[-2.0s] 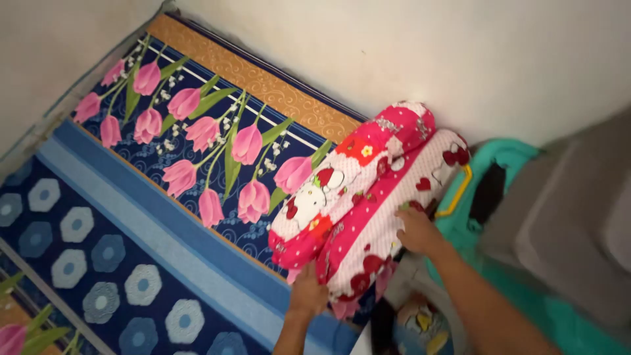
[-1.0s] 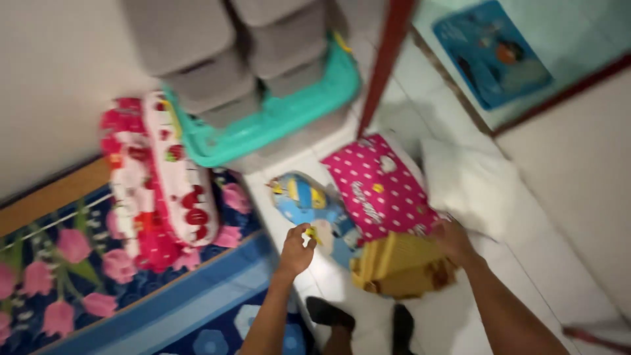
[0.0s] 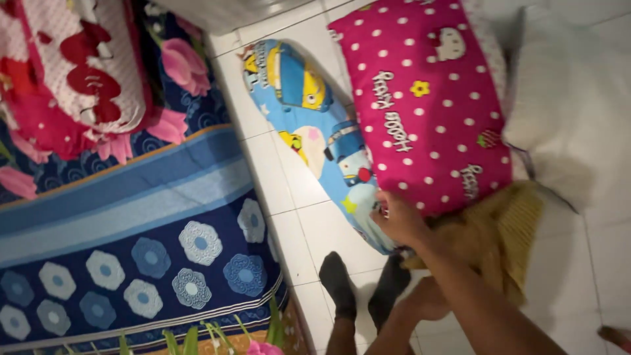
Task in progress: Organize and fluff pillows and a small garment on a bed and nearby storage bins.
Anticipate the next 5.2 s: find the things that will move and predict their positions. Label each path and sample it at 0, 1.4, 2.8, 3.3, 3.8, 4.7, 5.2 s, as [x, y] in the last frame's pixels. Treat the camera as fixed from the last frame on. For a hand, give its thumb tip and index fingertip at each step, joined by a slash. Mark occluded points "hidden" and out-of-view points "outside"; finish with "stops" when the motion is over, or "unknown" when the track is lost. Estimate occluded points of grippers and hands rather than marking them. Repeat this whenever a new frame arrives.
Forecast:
blue cartoon bolster: [320, 143] [308, 171] hidden hidden hidden hidden hidden
mustard yellow patterned cloth: [488, 242] outside stops
left hand: [445, 280]/[446, 267] [226, 193]/[265, 181] unknown
right hand: [374, 213]/[379, 198] outside/[211, 183] unknown

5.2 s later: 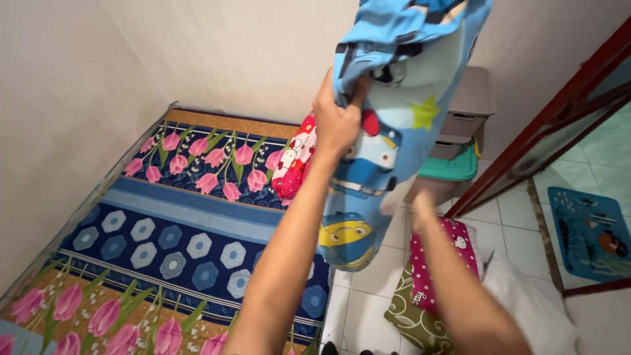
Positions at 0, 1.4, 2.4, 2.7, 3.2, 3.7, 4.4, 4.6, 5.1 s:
blue cartoon bolster: [386, 123] [431, 124] [404, 127] [377, 117] [388, 147] [388, 130] [317, 132] [313, 134] [347, 170]
left hand: [365, 79]/[350, 63] [357, 194]/[343, 173] [318, 263]/[327, 244] [305, 146]/[305, 145] [342, 219]/[344, 214] [404, 170]/[344, 133] [249, 110]/[279, 105] [257, 131]/[280, 111] [315, 86]/[328, 84]
right hand: [404, 190]/[397, 189] outside [465, 35]/[430, 53] [420, 28]/[395, 36] [434, 65]/[421, 59] [417, 73]/[406, 68] [386, 224]/[386, 230] [398, 148]/[395, 139] [362, 107]/[372, 101]

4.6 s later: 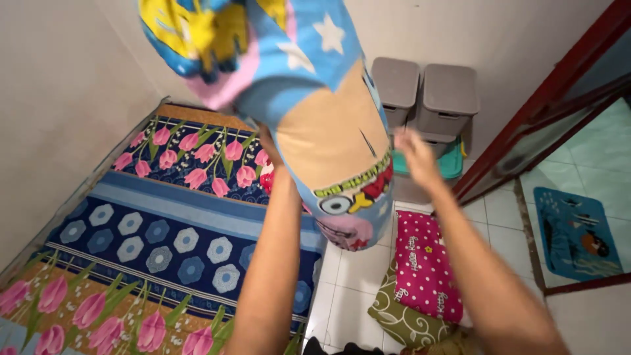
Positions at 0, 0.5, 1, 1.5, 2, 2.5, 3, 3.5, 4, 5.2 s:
blue cartoon bolster: [315, 123] [346, 161] [395, 144] [367, 157] [353, 134] [331, 136] [302, 131] [260, 123] [277, 147] [301, 146]
left hand: [259, 116]/[284, 97] [320, 73]/[334, 73] [333, 257]/[331, 232] [394, 197]/[397, 173] [286, 229]/[279, 233] [313, 165]/[290, 143] [297, 227]/[260, 196] [215, 193]/[213, 181] [244, 178]/[243, 170] [291, 196]/[285, 198]
right hand: [400, 142]/[397, 133] [366, 98]/[376, 92] [421, 91]/[435, 88] [401, 94]/[411, 99] [401, 86]/[390, 90] [340, 97]/[349, 83] [302, 76]/[309, 72] [276, 64]/[270, 71] [300, 105]/[296, 112] [320, 143]/[323, 145]

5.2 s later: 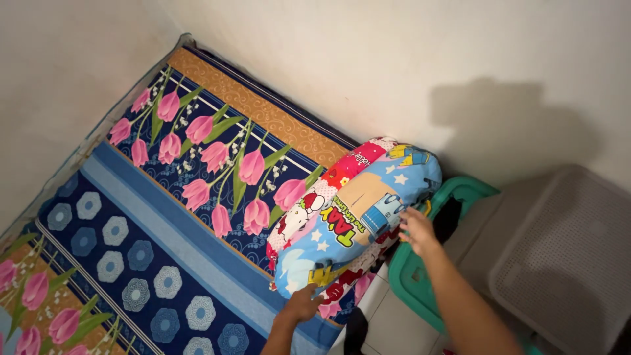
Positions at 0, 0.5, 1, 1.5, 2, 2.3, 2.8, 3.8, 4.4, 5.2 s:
left hand: [323, 296]/[316, 283] [317, 288]/[316, 280] [343, 332]/[348, 326] outside outside outside outside outside outside outside
right hand: [402, 213]/[407, 208] [412, 231]/[408, 227] [476, 337]/[473, 333] outside outside outside outside outside outside outside

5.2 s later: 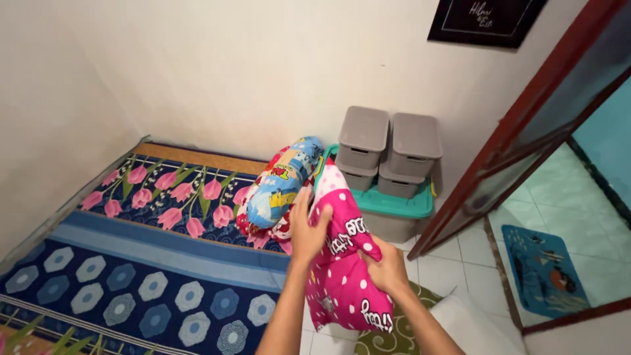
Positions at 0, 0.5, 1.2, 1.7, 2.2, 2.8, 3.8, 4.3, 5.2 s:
pink polka-dot Hello Kitty pillow: [345, 256] [355, 232] [365, 223] [349, 238] [350, 221] [350, 212] [376, 223] [337, 229] [389, 188]
left hand: [329, 209]/[311, 196] [319, 280]/[322, 279] [328, 276]/[328, 269] [306, 163]/[305, 154] [300, 200]/[294, 189] [314, 322]/[313, 322] [305, 204]/[305, 194] [265, 184]/[280, 198] [298, 184]/[298, 174]
right hand: [360, 253]/[359, 235] [362, 225]/[370, 203] [373, 211]/[381, 192] [372, 230]/[374, 206] [357, 222]/[362, 193] [358, 214]/[358, 192] [393, 202]/[376, 199] [418, 224]/[370, 201] [414, 196]/[399, 190]

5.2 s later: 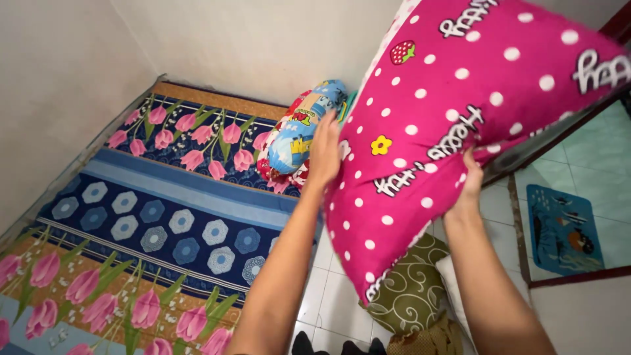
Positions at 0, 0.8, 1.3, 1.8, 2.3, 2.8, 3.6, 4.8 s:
pink polka-dot Hello Kitty pillow: [434, 133] [451, 129] [465, 139] [400, 157] [370, 198] [364, 204] [402, 203] [420, 181]
left hand: [332, 124]/[332, 113] [439, 148]/[429, 116] [362, 235]/[387, 242] [328, 167]/[328, 160] [368, 180]/[370, 166] [349, 186]/[374, 163] [325, 169]/[311, 167] [357, 197]/[350, 178]
right hand: [469, 144]/[450, 136] [458, 142]/[443, 133] [480, 154]/[457, 145] [475, 166]/[489, 155] [405, 165]/[407, 145] [399, 181]/[405, 170] [510, 151]/[474, 143] [539, 142]/[501, 114]

